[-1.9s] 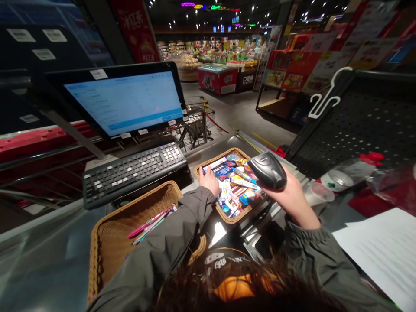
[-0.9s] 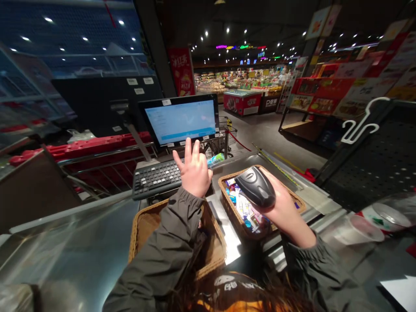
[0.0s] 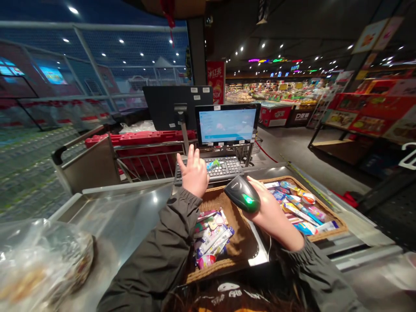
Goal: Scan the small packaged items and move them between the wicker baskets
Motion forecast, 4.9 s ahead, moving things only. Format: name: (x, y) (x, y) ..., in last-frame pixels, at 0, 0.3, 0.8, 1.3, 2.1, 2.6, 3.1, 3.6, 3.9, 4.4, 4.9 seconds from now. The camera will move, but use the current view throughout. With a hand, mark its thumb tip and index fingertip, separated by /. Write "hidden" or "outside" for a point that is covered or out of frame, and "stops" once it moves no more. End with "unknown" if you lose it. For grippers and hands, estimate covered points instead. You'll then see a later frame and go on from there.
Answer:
black handheld barcode scanner: (243, 194) (242, 196) (246, 201) (257, 202) (332, 194) (342, 192) (327, 188) (285, 179) (257, 182) (242, 188) (243, 192)
blue and green candy tube: (213, 165) (212, 167) (217, 192) hidden hidden hidden hidden (212, 250) stops
blue and red gum pack: (276, 194) (276, 194) (276, 194) (276, 194) (276, 194) (276, 194) (275, 185) (251, 158) (234, 157) (220, 161) (220, 181)
left hand: (204, 172)/(205, 163) (203, 176)/(204, 167) (208, 196)/(210, 190) (212, 226)/(214, 229) (271, 206)/(262, 196) (280, 205)/(275, 192) (271, 185)/(269, 187) (245, 161)/(243, 162) (227, 161)/(226, 163) (211, 167)/(211, 167) (210, 185)/(210, 186)
right hand: (246, 207)/(238, 190) (246, 209)/(237, 192) (248, 213)/(242, 195) (256, 215)/(252, 196) (316, 204)/(324, 192) (330, 200)/(336, 190) (317, 196)/(322, 183) (283, 189)/(281, 170) (257, 191)/(252, 175) (242, 199)/(238, 178) (242, 203)/(238, 187)

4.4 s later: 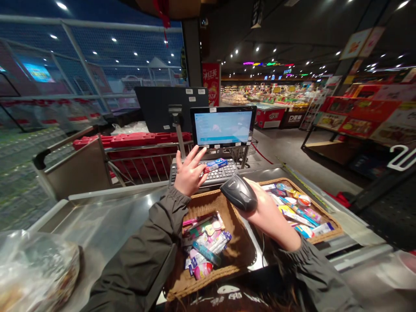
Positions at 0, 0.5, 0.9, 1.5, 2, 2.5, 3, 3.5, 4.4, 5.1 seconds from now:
black handheld barcode scanner: (239, 194) (240, 198) (242, 197) (278, 197) (353, 200) (354, 199) (307, 191) (261, 193) (250, 195) (247, 196)
blue and red gum pack: (216, 165) (217, 185) (219, 224) (223, 252) stops
white and purple candy stick: hidden hidden hidden hidden hidden hidden (262, 170) (225, 164) (214, 170) (207, 194)
left hand: (207, 171)/(207, 171) (206, 190)/(206, 191) (211, 225)/(213, 225) (230, 228)/(230, 227) (291, 217)/(288, 207) (295, 215)/(292, 212) (250, 171)/(249, 170) (213, 170)/(211, 169) (203, 178)/(201, 176) (197, 199)/(196, 197)
right hand: (240, 205)/(235, 184) (239, 209)/(236, 193) (241, 210)/(239, 196) (274, 209)/(272, 192) (337, 207)/(346, 194) (341, 206)/(344, 195) (301, 199)/(302, 183) (259, 204)/(256, 184) (248, 207)/(247, 189) (245, 209)/(243, 193)

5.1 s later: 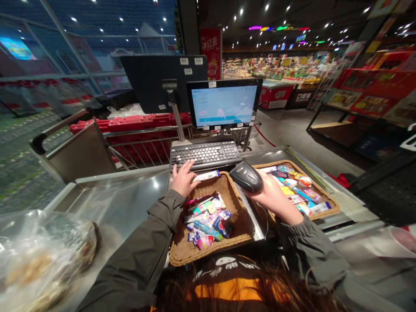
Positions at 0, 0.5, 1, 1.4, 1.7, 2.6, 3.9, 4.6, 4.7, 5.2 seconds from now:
black handheld barcode scanner: (247, 178) (248, 177) (274, 173) (324, 176) (342, 178) (324, 173) (227, 162) (227, 169) (229, 169) (236, 173)
white and purple candy stick: (207, 176) (205, 196) hidden hidden hidden hidden hidden hidden hidden hidden
flat red and pink snack packet: hidden hidden hidden (295, 198) (295, 198) (275, 167) (204, 147) (203, 155) (203, 158) (212, 185)
left hand: (197, 181)/(196, 179) (200, 198)/(197, 198) (214, 208)/(214, 198) (254, 202)/(254, 191) (288, 205)/(279, 195) (260, 171)/(258, 167) (193, 156)/(191, 151) (191, 164)/(190, 160) (193, 167)/(191, 163) (203, 192)/(201, 189)
right hand: (244, 190)/(243, 174) (245, 189)/(243, 174) (268, 185)/(268, 172) (310, 185)/(316, 173) (327, 186)/(333, 174) (314, 183)/(318, 169) (227, 174)/(223, 158) (226, 181)/(223, 165) (228, 181)/(226, 167) (236, 186)/(235, 177)

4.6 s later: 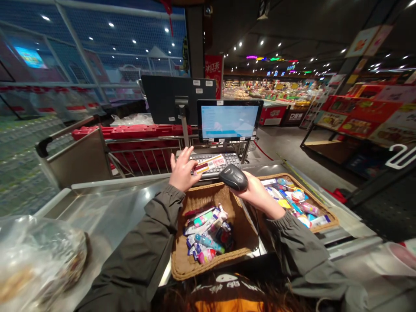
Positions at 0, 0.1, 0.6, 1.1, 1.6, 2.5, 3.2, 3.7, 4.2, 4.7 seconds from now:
black handheld barcode scanner: (233, 178) (235, 179) (241, 183) (250, 183) (308, 177) (347, 180) (338, 181) (343, 183) (292, 184) (255, 187)
flat red and pink snack packet: (210, 165) (210, 167) (216, 195) (215, 214) hidden hidden hidden hidden hidden hidden
flat yellow candy box: (301, 194) (301, 194) (301, 194) (301, 194) (301, 194) (301, 194) (301, 194) (286, 184) (275, 163) (231, 165)
left hand: (199, 173)/(198, 168) (200, 176)/(198, 171) (207, 201)/(205, 198) (213, 226)/(207, 218) (253, 213)/(249, 201) (286, 202)/(285, 200) (263, 200)/(268, 196) (270, 187)/(269, 186) (252, 165)/(251, 163) (218, 167)/(218, 164)
right hand: (232, 189)/(230, 175) (234, 190)/(232, 176) (241, 195)/(240, 186) (249, 195)/(247, 185) (297, 188)/(298, 179) (332, 189)/(334, 180) (325, 192)/(327, 180) (329, 194)/(331, 181) (291, 196)/(287, 176) (258, 199)/(250, 184)

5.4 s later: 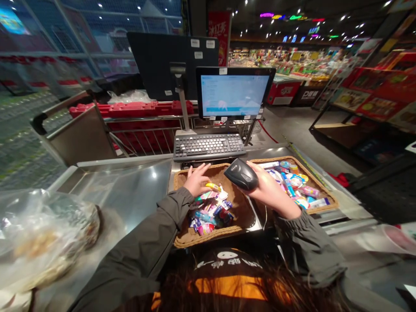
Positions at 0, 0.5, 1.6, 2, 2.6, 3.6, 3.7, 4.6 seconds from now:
black handheld barcode scanner: (241, 174) (255, 174) (335, 162) (331, 161) (282, 161) (240, 164) (239, 164) (238, 171)
flat yellow candy box: (212, 186) (209, 203) stops
white and purple candy stick: hidden hidden hidden (275, 160) (241, 139) (205, 148) (205, 150) (200, 194)
left hand: (211, 189)/(210, 186) (205, 201)/(206, 197) (269, 187)/(267, 184) (271, 164)/(269, 168) (237, 145)/(235, 151) (201, 152)/(201, 158) (201, 154)/(200, 160) (195, 197)/(196, 198)
right hand: (242, 187)/(236, 173) (253, 186)/(249, 169) (323, 170)/(328, 159) (320, 170)/(327, 156) (282, 172)/(279, 155) (241, 176)/(235, 157) (241, 176)/(234, 159) (239, 183)/(234, 173)

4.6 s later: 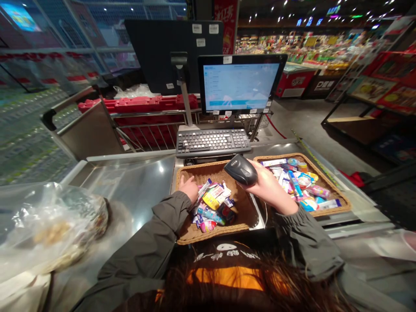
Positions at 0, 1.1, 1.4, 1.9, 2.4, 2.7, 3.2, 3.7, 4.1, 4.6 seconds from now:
black handheld barcode scanner: (241, 170) (343, 160) (344, 158) (335, 157) (288, 152) (265, 156) (251, 159) (249, 164) (254, 168) (258, 173)
white and purple candy stick: (274, 162) (274, 162) (274, 162) (277, 153) (248, 127) (233, 130) (220, 133) (215, 142) (212, 165) (201, 191)
left hand: (198, 193)/(199, 195) (275, 166)/(271, 161) (273, 163)/(272, 161) (271, 156)/(267, 156) (240, 135)/(235, 137) (221, 138)/(217, 140) (208, 142)/(204, 144) (204, 152)/(200, 154) (203, 173)/(200, 175) (199, 197)/(197, 197)
right hand: (242, 182)/(238, 172) (330, 170)/(336, 159) (333, 167)/(339, 155) (325, 166)/(329, 154) (285, 163)/(286, 142) (266, 167)/(261, 148) (253, 171)/(247, 151) (250, 176)/(246, 157) (253, 182)/(250, 164) (257, 185)/(254, 171)

